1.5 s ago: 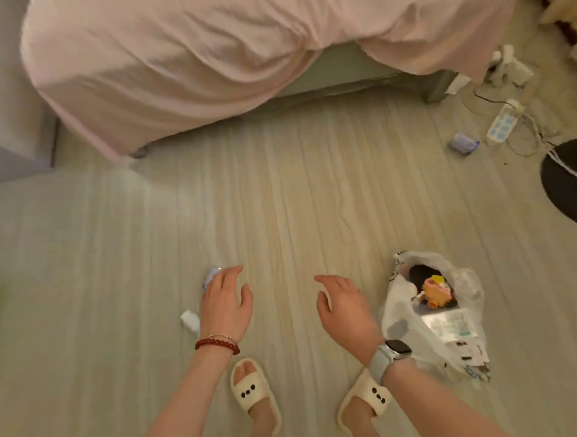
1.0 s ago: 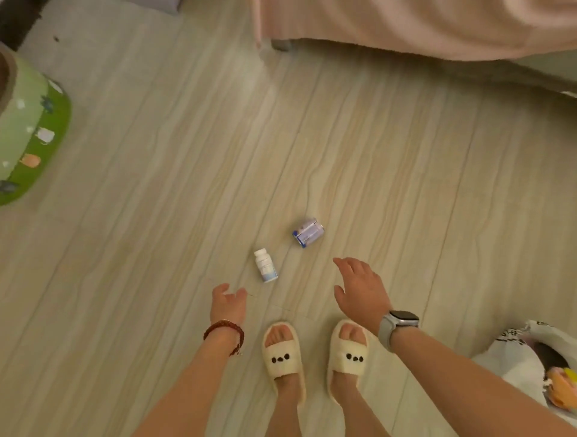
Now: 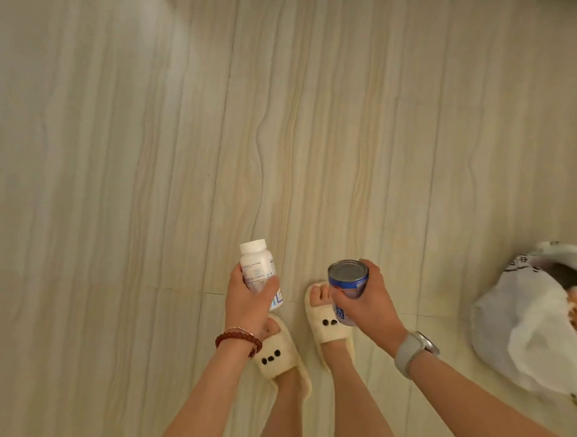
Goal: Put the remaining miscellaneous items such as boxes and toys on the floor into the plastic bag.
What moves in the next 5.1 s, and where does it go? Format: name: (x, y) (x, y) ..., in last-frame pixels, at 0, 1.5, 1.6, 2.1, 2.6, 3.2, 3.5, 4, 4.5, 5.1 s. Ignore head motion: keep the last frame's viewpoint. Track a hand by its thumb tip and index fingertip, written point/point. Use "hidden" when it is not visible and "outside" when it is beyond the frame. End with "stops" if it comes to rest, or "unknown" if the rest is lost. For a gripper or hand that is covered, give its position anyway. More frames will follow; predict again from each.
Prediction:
white pill bottle: (259, 273) outside outside outside outside outside stops
lavender and blue can: (348, 288) outside outside outside outside outside outside outside outside (553, 322)
white plastic bag: (529, 324) (529, 324) (529, 324) (522, 324) outside outside outside outside outside outside
left hand: (277, 276)/(262, 262) outside outside outside outside outside outside outside outside outside/(575, 285)
right hand: (328, 291)/(350, 262) outside outside outside outside outside outside outside outside outside

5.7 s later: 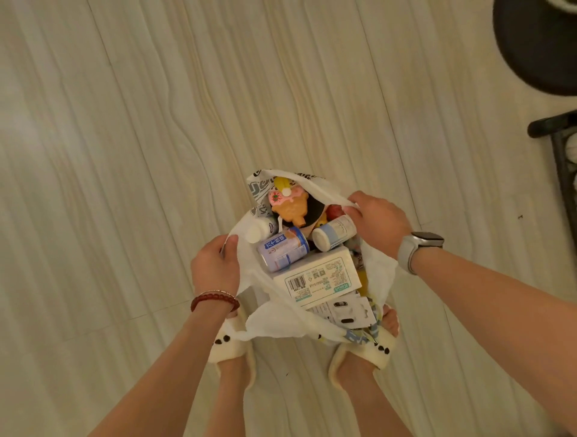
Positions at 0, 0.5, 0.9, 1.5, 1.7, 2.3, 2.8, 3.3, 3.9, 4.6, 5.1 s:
lavender and blue can: outside outside outside outside outside outside outside outside outside outside (209, 155)
white plastic bag: (307, 261) (321, 291) (249, 230) (225, 206) (220, 192) (220, 192) (220, 192) (220, 192) (220, 192) (220, 192) (248, 197)
left hand: (228, 233)/(235, 247) (197, 279)/(207, 283) (90, 191)/(104, 221) (115, 214)/(114, 194) (119, 202)/(119, 174) unknown
right hand: (349, 202)/(352, 199) (434, 231)/(427, 257) (354, 169)/(363, 206) (297, 201)/(287, 171) (290, 186)/(287, 160) unknown

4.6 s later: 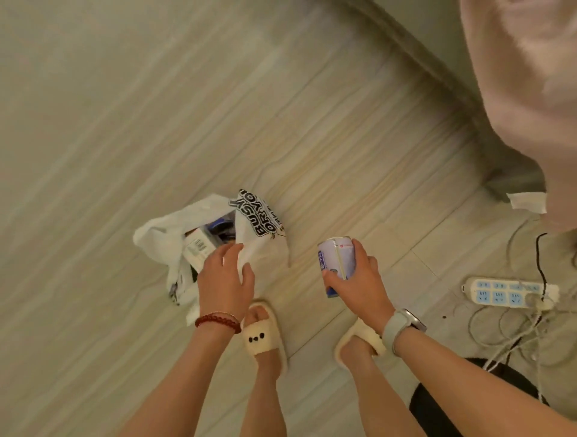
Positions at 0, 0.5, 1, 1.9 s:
lavender and blue can: (336, 264) (202, 244) (215, 237) (163, 250)
white plastic bag: (215, 248) (247, 256) (253, 260) (237, 247)
left hand: (247, 262)/(241, 244) (156, 233)/(147, 214) (135, 210)/(140, 206) (112, 269)/(117, 254)
right hand: (325, 272)/(347, 237) (183, 254)/(214, 228) (215, 258)/(216, 240) (173, 268)/(186, 266)

